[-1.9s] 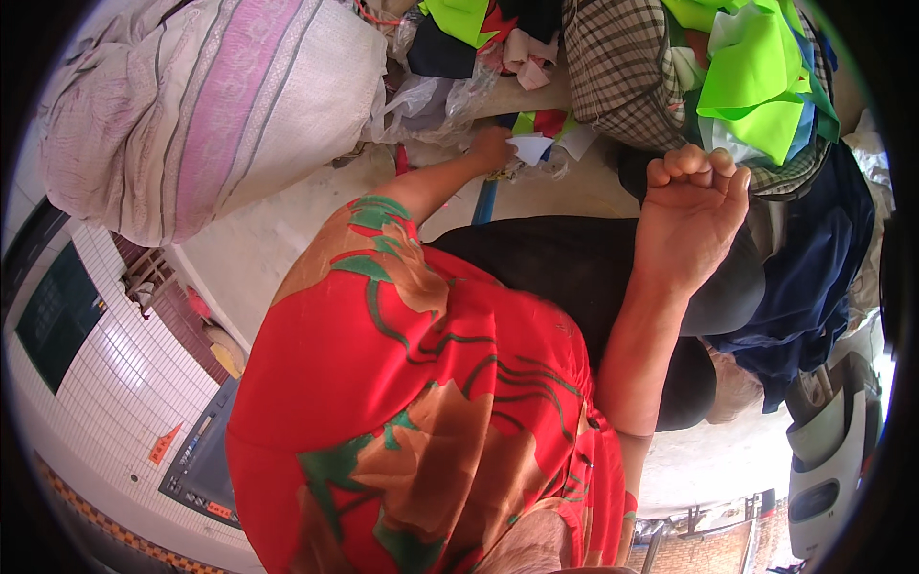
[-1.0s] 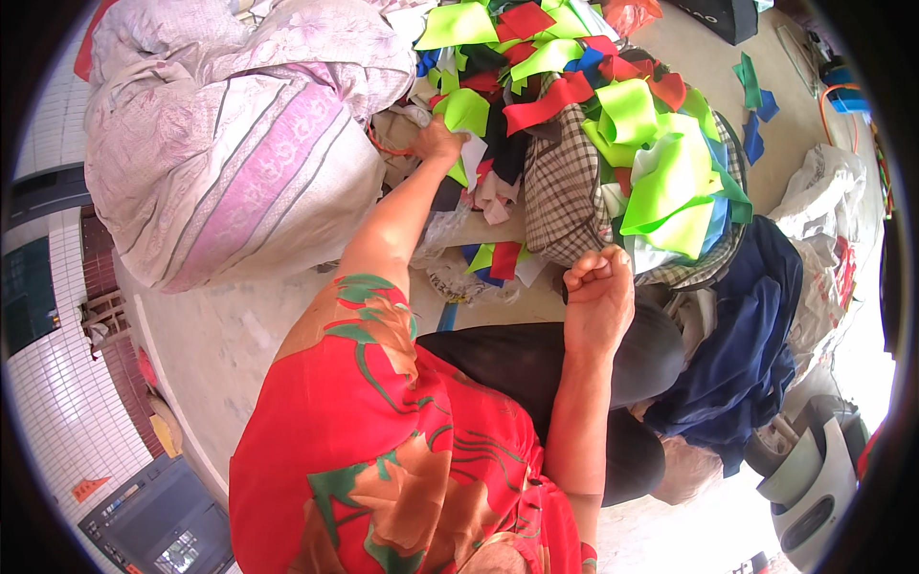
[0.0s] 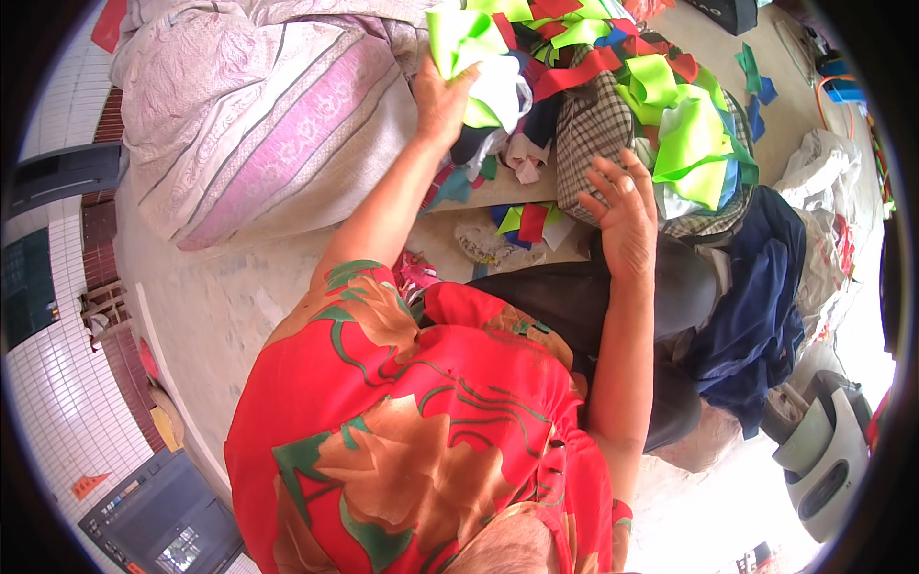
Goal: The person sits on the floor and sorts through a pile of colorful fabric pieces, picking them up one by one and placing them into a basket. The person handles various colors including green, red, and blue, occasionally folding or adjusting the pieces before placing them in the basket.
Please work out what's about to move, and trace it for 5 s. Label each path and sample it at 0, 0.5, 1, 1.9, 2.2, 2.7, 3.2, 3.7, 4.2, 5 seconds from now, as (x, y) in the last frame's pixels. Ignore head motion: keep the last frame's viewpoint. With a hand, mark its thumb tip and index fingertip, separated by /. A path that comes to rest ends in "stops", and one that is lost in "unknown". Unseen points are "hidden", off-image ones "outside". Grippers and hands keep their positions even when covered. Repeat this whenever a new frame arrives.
bunch of lime green and dark fabric scraps: (471, 60) (640, 179) (659, 204) (670, 212) (670, 211) (669, 210) (668, 203) (785, 165) (701, 129) (701, 129)
clear plastic bag: (485, 143) (542, 159) (588, 170) (451, 247) (465, 243) stops
pale pink fabric scrap: (526, 158) (526, 158) (526, 158) (526, 158) (526, 158) (535, 151) (531, 58) (666, 109) hidden hidden
left hand: (483, 65)/(462, 42) (606, 218)/(613, 168) (578, 178)/(573, 157) (412, 257)/(413, 241) (472, 200)/(480, 181) (539, 176)/(533, 160) (534, 130)/(542, 81) (629, 144)/(647, 123) (500, 188)/(504, 177) (501, 77)/(472, 45)
right hand: (629, 178)/(625, 154) (629, 174)/(626, 156) (675, 198)/(664, 167) (696, 209)/(682, 179) (696, 206)/(681, 177) (694, 206)/(677, 177) (689, 204)/(676, 177) (762, 151)/(776, 142) (706, 264)/(716, 245) (664, 307)/(677, 294)

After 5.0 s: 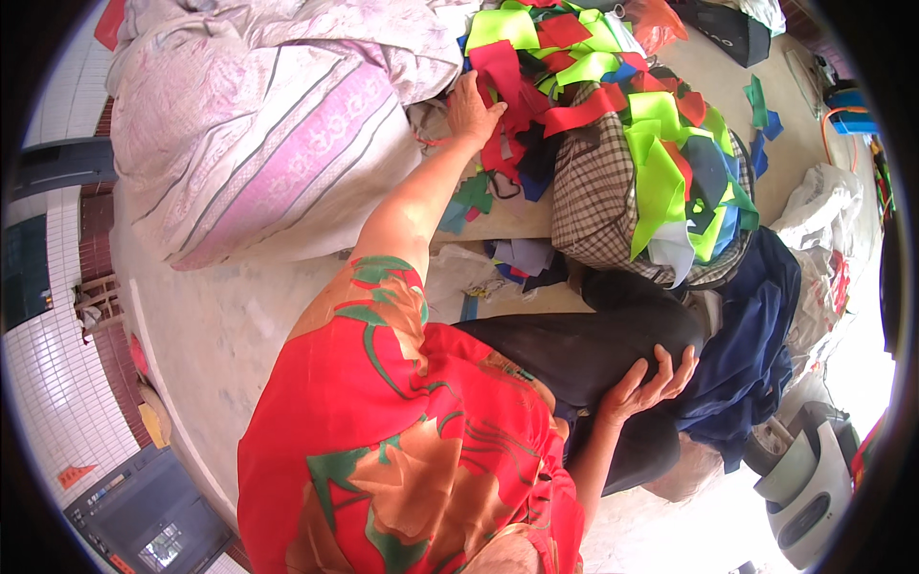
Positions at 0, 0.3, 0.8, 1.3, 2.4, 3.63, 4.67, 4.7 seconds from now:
stack of lime green and crimson fabric pieces: hidden hidden hidden hidden (477, 129) (632, 288) (609, 286) (609, 286)
wide red fabric strip: hidden hidden hidden hidden hidden (508, 170) (515, 129) (523, 134)
left hand: (502, 108)/(474, 72) (522, 90)/(497, 32) (542, 67)/(532, 41) (524, 88)/(524, 81) (476, 102)/(464, 91) (611, 276)/(605, 262) (522, 138)/(524, 132) (525, 142)/(529, 136)
right hand: (648, 361)/(663, 348) (645, 362)/(658, 349) (635, 376)/(646, 363) (640, 367)/(651, 353) (650, 346)/(663, 337) (679, 300)/(677, 297) (651, 302)/(668, 286) (649, 300)/(664, 286)

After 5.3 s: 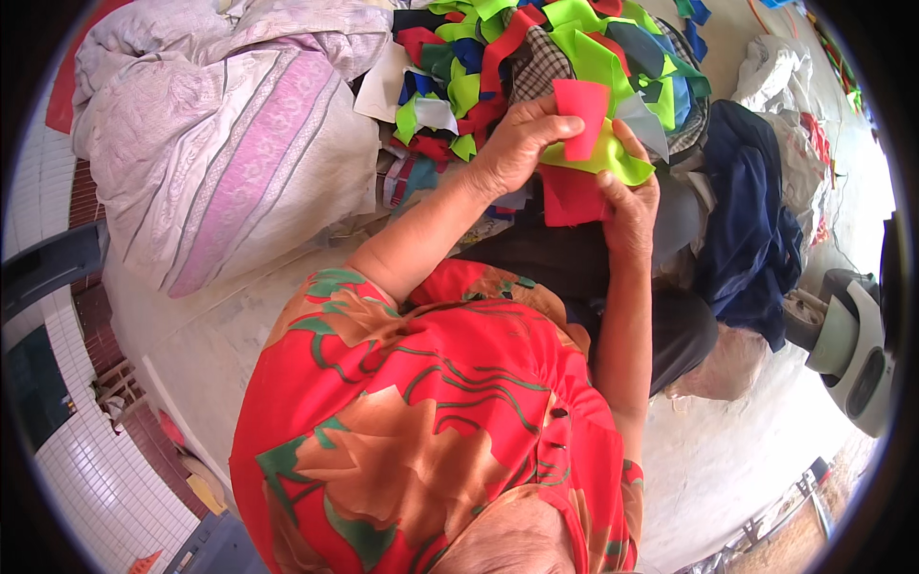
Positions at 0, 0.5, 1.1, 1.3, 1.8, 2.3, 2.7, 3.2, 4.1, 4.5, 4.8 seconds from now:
stack of lime green and crimson fabric pieces: (586, 175) (585, 208) (586, 203) (584, 205) (583, 210) (579, 198) (579, 197) (588, 223) (586, 211) stops
wide red fabric strip: (580, 115) (610, 143) (595, 133) (599, 149) (593, 142) (591, 137) (605, 137) (566, 111) stops
lime green fabric piece: (462, 89) (462, 89) (462, 89) (462, 89) (463, 88) (414, 52) (560, 107) (615, 142) (593, 147) stops
blue fabric piece: (468, 55) (468, 55) (468, 55) (468, 55) (468, 55) (468, 55) (468, 55) (468, 55) (465, 56) (428, 53) (453, 50)
left hand: (578, 121)/(595, 107) (571, 108)/(573, 94) (545, 123)/(548, 115) (529, 140)/(527, 140) (470, 96)/(451, 81) (408, 32)/(408, 36) (582, 108)/(570, 94) (600, 166)/(597, 156) (470, 59)/(461, 62) (423, 48)/(406, 41) (425, 41)/(419, 29)
right hand: (599, 168)/(614, 128) (657, 163)/(635, 142) (650, 159)/(639, 140) (636, 161)/(637, 143) (630, 162)/(636, 141) (629, 153)/(630, 134) (636, 153)/(627, 132) (630, 157)/(630, 139) stops

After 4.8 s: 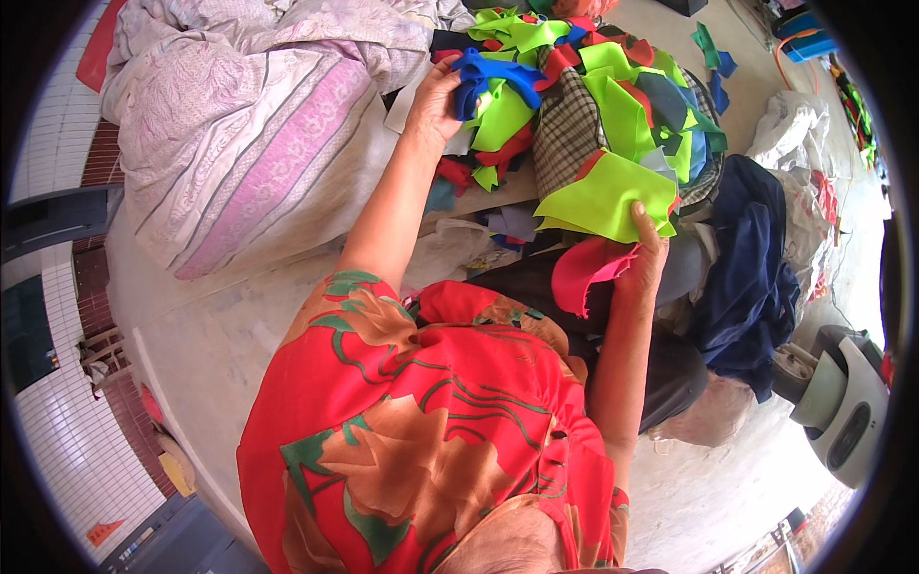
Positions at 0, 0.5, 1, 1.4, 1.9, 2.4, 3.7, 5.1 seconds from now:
stack of lime green and crimson fabric pieces: (595, 254) (592, 252) (589, 251) (584, 254) (583, 236) (571, 239) (579, 287) (579, 257)
lime green fabric piece: (610, 199) (608, 198) (629, 195) (624, 216) (569, 200) (535, 208) (525, 199) (525, 199)
blue fabric piece: (492, 80) (529, 123) (594, 166) (606, 174) (545, 137) (577, 170) (587, 177) (606, 192)
left hand: (467, 68)/(463, 55) (516, 115)/(523, 87) (604, 199)/(612, 157) (612, 207)/(614, 161) (544, 135)/(543, 95) (559, 138)/(569, 108) (641, 269)/(673, 215) (576, 172)/(577, 143)
right hand: (639, 206)/(642, 186) (636, 202)/(640, 183) (635, 199)/(629, 179) (630, 192)/(627, 177) (624, 197)/(641, 178) (605, 199)/(618, 180) (673, 213)/(655, 190) (633, 192)/(632, 178)

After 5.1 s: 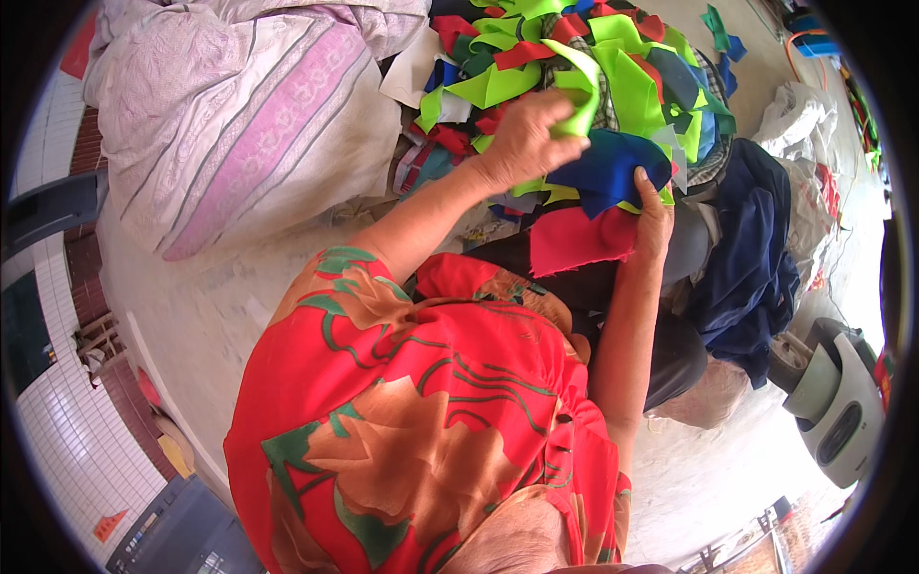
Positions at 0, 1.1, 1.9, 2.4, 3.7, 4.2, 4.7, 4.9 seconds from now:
stack of lime green and crimson fabric pieces: (583, 232) (579, 239) (577, 234) (575, 260) (580, 239) (580, 254) stops
blue fabric piece: (615, 166) (573, 168) (567, 162) (561, 154) (562, 157) (598, 148) (589, 165) (586, 164)
lime green fabric piece: (577, 86) (628, 159) (620, 154) (644, 149) (615, 220) hidden hidden hidden
lime green fabric piece: (495, 83) (492, 85) (544, 101) (624, 135) (621, 159) (652, 142) (596, 209) (594, 207)
lime green fabric piece: hidden hidden hidden (487, 94) (505, 79) (659, 179) (653, 187) (652, 184)
left hand: (583, 144)/(585, 113) (488, 102)/(463, 86) (558, 117)/(565, 95) (640, 232)/(641, 206) (517, 83)/(515, 77) (641, 224)/(653, 198) (522, 158)/(527, 142) (514, 158)/(517, 146)
right hand: (641, 168)/(640, 153) (667, 177)/(649, 161) (666, 168)/(645, 154) (681, 187)/(653, 156) (645, 169)/(647, 151) (669, 189)/(662, 165) (670, 193)/(665, 173) (668, 191)/(664, 172)

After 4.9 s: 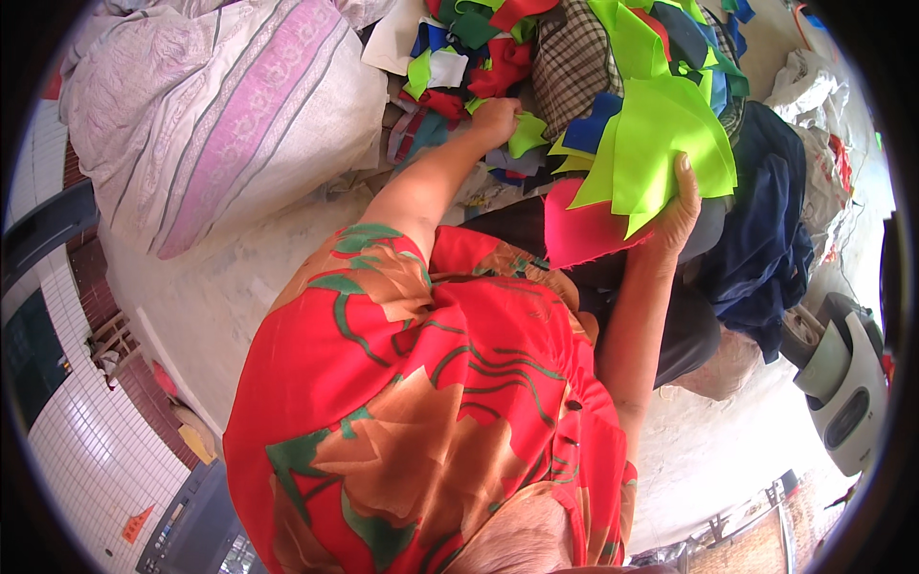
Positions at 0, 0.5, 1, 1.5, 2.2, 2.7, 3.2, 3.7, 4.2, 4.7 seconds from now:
stack of lime green and crimson fabric pieces: (592, 218) (585, 214) (589, 222) (600, 151) (581, 214) (587, 212) (585, 193) (448, 100) (459, 67) (456, 67)
lime green fabric piece: (526, 133) (509, 40) (677, 122) (691, 158) (672, 171) (665, 155) (628, 141) (441, 74) (453, 45) (441, 39)
blue fabric piece: (592, 125) (574, 123) (574, 117) (574, 110) hidden hidden hidden hidden hidden hidden
lime green fabric piece: (600, 172) (584, 160) hidden hidden hidden hidden hidden hidden hidden hidden
lime green fabric piece: (665, 149) (651, 135) (638, 126) (626, 119) (612, 184) (604, 181) hidden hidden hidden hidden
left hand: (515, 119)/(518, 107) (510, 65)/(504, 54) (639, 194)/(672, 188) (635, 257)/(660, 253) (654, 141)/(644, 97) (618, 119)/(608, 92) (587, 139)/(600, 113) (430, 89)/(428, 76) (430, 66)/(402, 45) outside
right hand: (682, 157)/(677, 136) (668, 143)/(667, 120) (679, 155)/(672, 130) (687, 176)/(678, 140) (648, 150)/(679, 126) (643, 144)/(675, 117) (599, 162)/(618, 129) (624, 194)/(625, 182) stops

